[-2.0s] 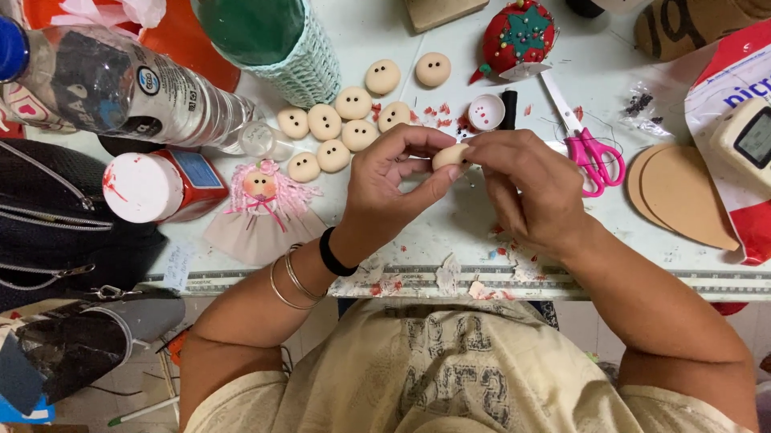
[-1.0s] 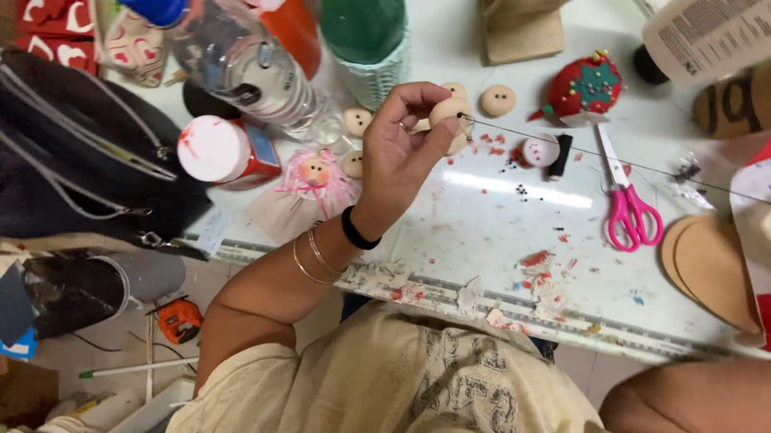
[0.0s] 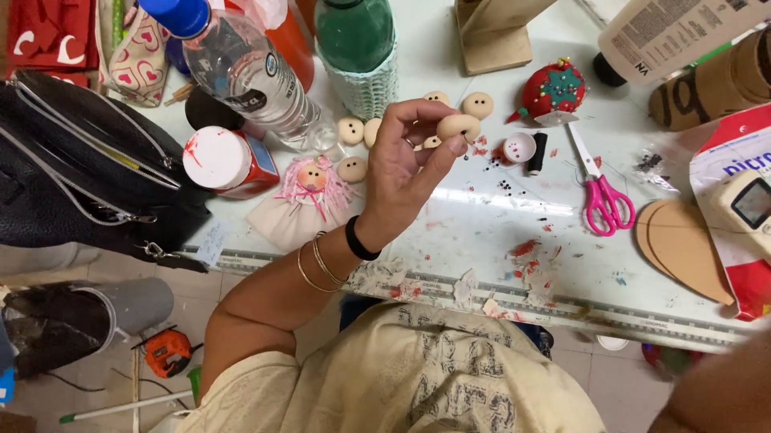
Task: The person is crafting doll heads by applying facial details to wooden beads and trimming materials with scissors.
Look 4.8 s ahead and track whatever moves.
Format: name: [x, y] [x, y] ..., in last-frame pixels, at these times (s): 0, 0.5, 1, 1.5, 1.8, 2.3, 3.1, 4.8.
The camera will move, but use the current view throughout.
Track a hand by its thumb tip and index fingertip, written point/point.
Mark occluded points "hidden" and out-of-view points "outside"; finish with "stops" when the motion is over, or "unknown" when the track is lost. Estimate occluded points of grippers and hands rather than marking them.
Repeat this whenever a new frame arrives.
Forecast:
beige doll head with black bead eyes: [459, 127] [449, 129] [455, 129] [466, 143] [467, 152] [463, 149] [468, 147] [464, 182]
sewing needle with black thread: hidden [458, 149] [464, 151] [466, 165] [463, 180] [460, 180] [476, 159] hidden
left hand: [456, 140]/[443, 114] [445, 139]/[442, 114] [450, 143]/[446, 111] [453, 159]/[454, 150] [457, 171]/[456, 162] [449, 166]/[450, 158] [462, 164]/[464, 137] [450, 175]/[480, 155]
right hand: [711, 232]/[713, 197] [471, 150]/[477, 153] [478, 146]/[482, 149] [471, 168]/[478, 162] [469, 178]/[479, 168] [467, 179]/[473, 174] [464, 168]/[496, 154] unknown

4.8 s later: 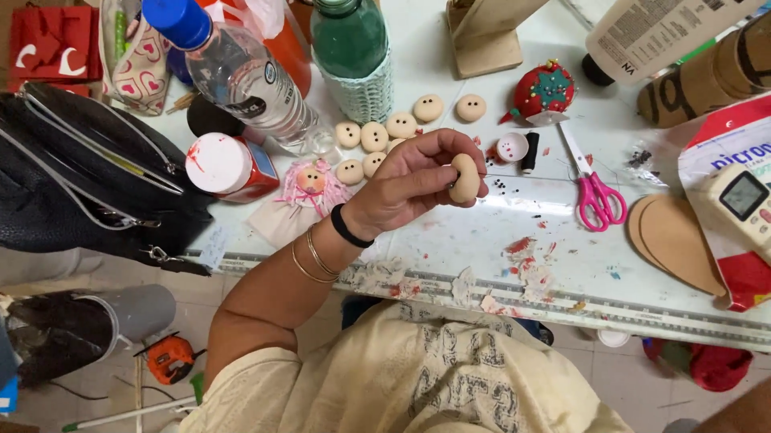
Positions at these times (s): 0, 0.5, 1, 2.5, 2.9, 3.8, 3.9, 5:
beige doll head with black bead eyes: [464, 178] [470, 198] [474, 161] [473, 169] [471, 168] stops
left hand: [451, 171]/[479, 152] [459, 191]/[487, 167] [466, 169]/[485, 134] [474, 181]/[462, 168] stops

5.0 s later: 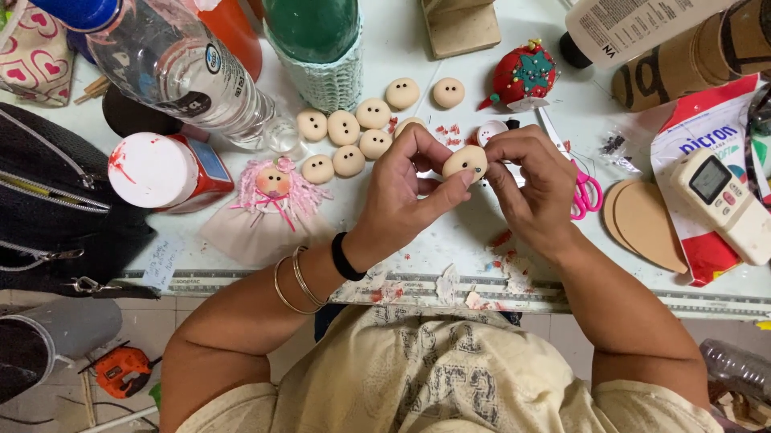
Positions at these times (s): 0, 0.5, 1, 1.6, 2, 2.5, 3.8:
left hand: [470, 181]/[451, 162] [470, 184]/[452, 163] [471, 182]/[452, 161] [473, 175]/[471, 147] [473, 173]/[468, 149] [469, 171]/[469, 150] [478, 175]/[466, 162]
right hand: [484, 157]/[484, 157] [485, 157]/[487, 157] [485, 160]/[488, 159] [497, 156]/[505, 156] [498, 157]/[500, 155] [501, 171]/[490, 169] [558, 97]/[575, 89]

